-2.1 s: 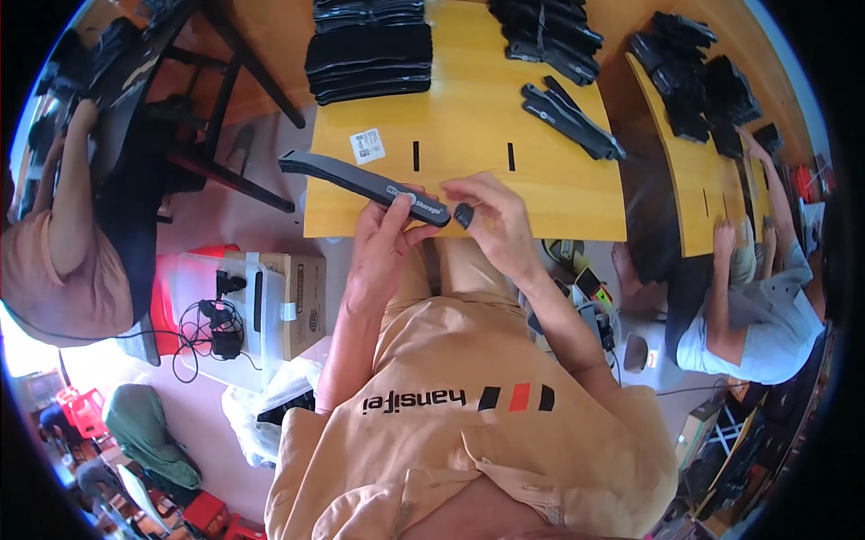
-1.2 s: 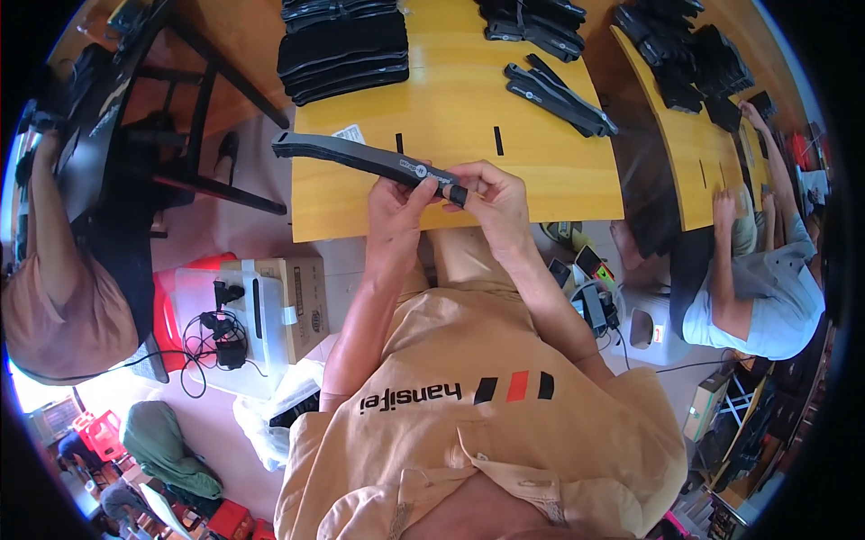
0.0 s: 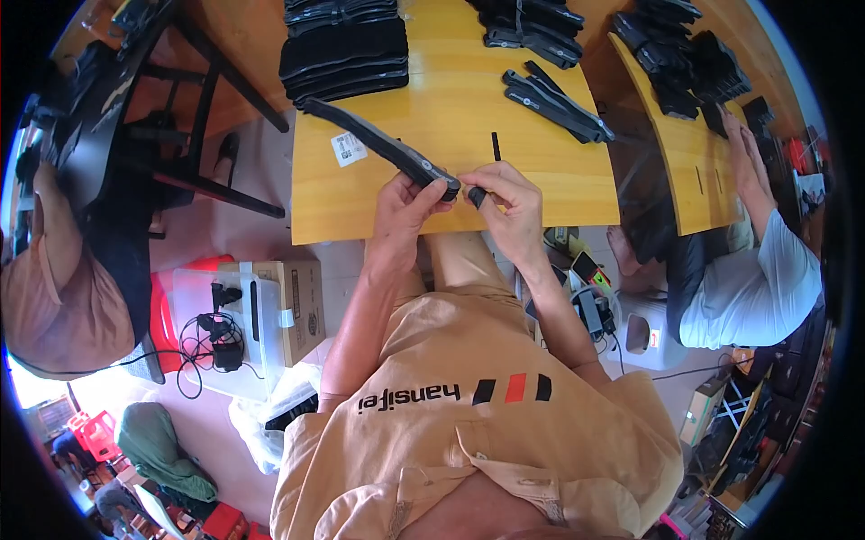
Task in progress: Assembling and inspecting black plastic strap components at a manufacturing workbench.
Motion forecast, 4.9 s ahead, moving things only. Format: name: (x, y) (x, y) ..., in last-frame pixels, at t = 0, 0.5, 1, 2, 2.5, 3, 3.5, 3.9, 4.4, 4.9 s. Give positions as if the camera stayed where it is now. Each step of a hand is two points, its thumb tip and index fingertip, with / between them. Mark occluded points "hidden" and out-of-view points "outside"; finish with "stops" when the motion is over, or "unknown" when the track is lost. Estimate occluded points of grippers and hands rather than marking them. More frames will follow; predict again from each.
stack of black logo straps: (381, 143) (395, 137) (396, 137) (403, 135) (404, 133) (394, 141) (400, 145) (402, 148) (401, 144) (398, 140)
left hand: (441, 181)/(442, 176) (448, 185)/(448, 184) (445, 188)/(446, 185) (453, 191)/(451, 190) (451, 192)/(446, 192) (446, 191)/(441, 189) (450, 200)/(452, 188) (447, 198)/(450, 193) stops
right hand: (473, 192)/(464, 177) (481, 203)/(467, 189) (483, 202)/(461, 193) (487, 205)/(467, 198) (476, 207)/(464, 197) (463, 202)/(454, 191) (487, 193)/(469, 181) (467, 212)/(458, 198) (470, 209)/(454, 199) (468, 216)/(459, 204)

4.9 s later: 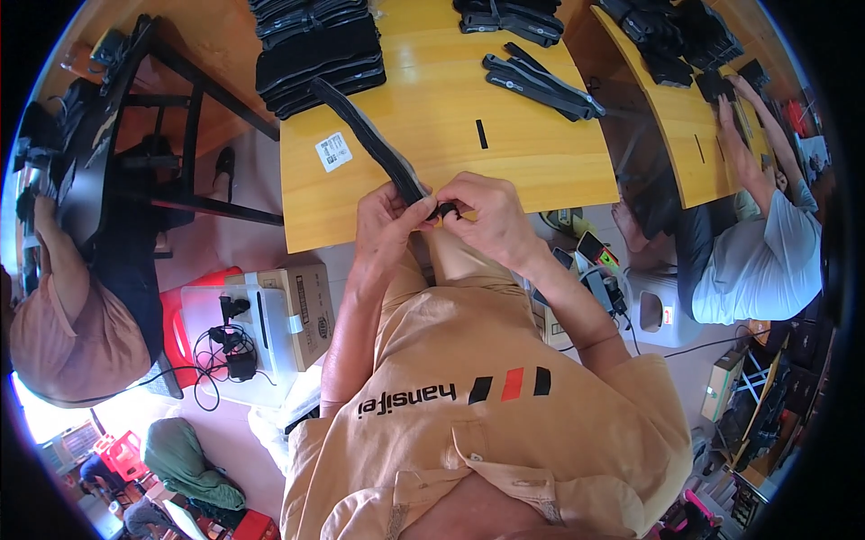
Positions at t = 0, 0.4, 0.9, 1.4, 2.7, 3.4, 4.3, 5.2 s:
stack of black logo straps: (374, 140) (380, 141) (372, 154) (414, 182) (436, 187) (428, 186) (435, 254) (323, 196)
black strap with white logo: hidden hidden hidden hidden hidden hidden (481, 244) (550, 168)
left hand: (429, 197)/(430, 193) (432, 201)/(430, 189) (418, 208)/(421, 194) (419, 248)/(426, 242) (437, 259)/(450, 244) (439, 237)/(448, 242) (391, 310)/(401, 310) (332, 234)/(331, 222)
right hand: (454, 209)/(443, 199) (450, 207)/(443, 195) (441, 213)/(439, 201) (445, 254)/(435, 254) (458, 245)/(460, 262) (463, 255)/(454, 264) (536, 210)/(536, 225) (625, 178)/(620, 174)

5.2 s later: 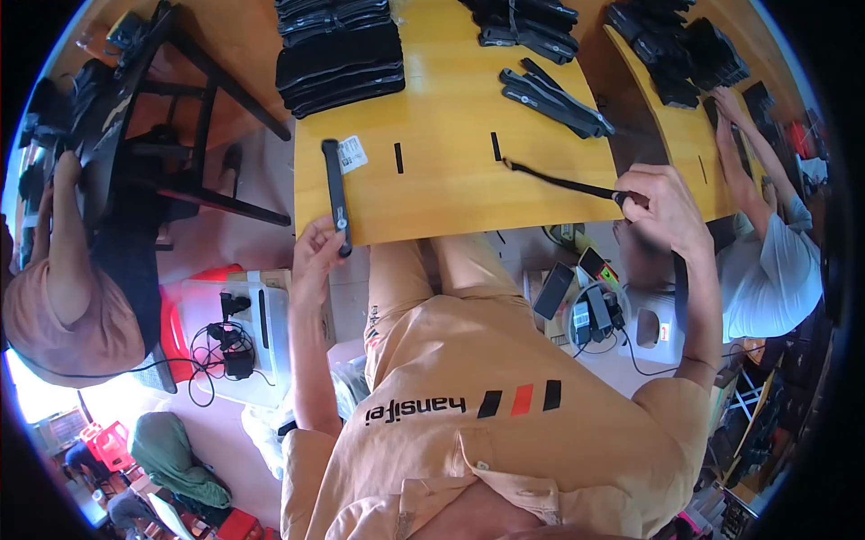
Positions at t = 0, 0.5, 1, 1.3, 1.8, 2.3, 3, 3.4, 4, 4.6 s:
black strap with white logo: (565, 184) (522, 150) (469, 214) (456, 176) (442, 141) stops
left hand: (344, 235)/(343, 223) (336, 217)/(323, 216) (461, 233)/(466, 231) (399, 190)/(401, 191) (387, 148)/(384, 151) (389, 146)/(383, 147) (390, 145)/(384, 144) (390, 146)/(383, 144) (390, 146)/(383, 144) (380, 146)/(374, 140)
right hand: (635, 196)/(631, 192) (611, 178)/(594, 162) (522, 194)/(507, 176) (526, 172)/(516, 157) (498, 138)/(494, 132) (499, 142)/(493, 134) (504, 140)/(496, 136) stops

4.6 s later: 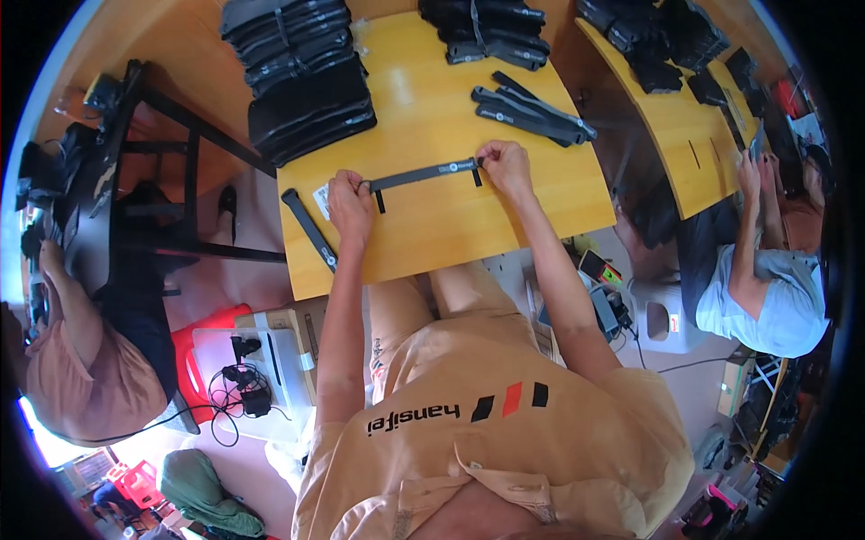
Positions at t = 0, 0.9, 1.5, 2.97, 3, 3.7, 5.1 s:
stack of black logo straps: (311, 231) (311, 231) (309, 248) (344, 216) (347, 215) (373, 195) (416, 235)
left hand: (361, 185)/(354, 180) (395, 207)/(372, 178) (325, 258)/(316, 258) (392, 262)/(389, 242) (395, 260)/(391, 241) (427, 242)/(417, 221) (428, 305)/(437, 289)
right hand: (485, 158)/(481, 157) (472, 196)/(476, 164) (484, 215)/(476, 197) (432, 276)/(409, 266) (434, 274)/(412, 265) (447, 251)/(437, 239) (457, 302)/(453, 296)

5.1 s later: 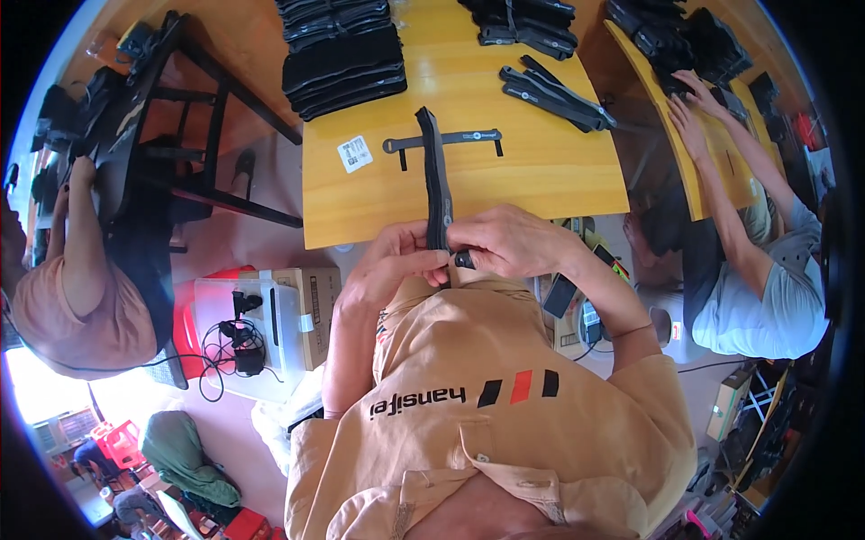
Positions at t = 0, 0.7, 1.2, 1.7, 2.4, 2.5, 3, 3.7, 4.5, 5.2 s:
stack of black logo straps: (437, 185) (473, 198) (474, 201) (477, 195) (489, 235) (480, 221) (458, 242) (350, 204) (356, 198) (356, 198)
black strap with white logo: hidden hidden hidden hidden (503, 258) (497, 248) (513, 202) (569, 130) (457, 216) (442, 156)
left hand: (442, 255)/(452, 242) (466, 279)/(479, 246) (460, 265)/(475, 252) (463, 260)/(477, 249) (444, 309)/(467, 291) (456, 299)/(478, 277) (447, 266)/(468, 269) (351, 204)/(352, 197) (472, 221)/(472, 204) (390, 160)/(390, 164)
right hand: (471, 256)/(467, 248) (482, 283)/(482, 281) (479, 265)/(489, 272) (482, 264)/(482, 269) (543, 228)/(546, 248) (531, 245)/(530, 261) (582, 144)/(566, 171) (632, 167)/(620, 164) (526, 196)/(500, 176) (509, 151)/(504, 147)

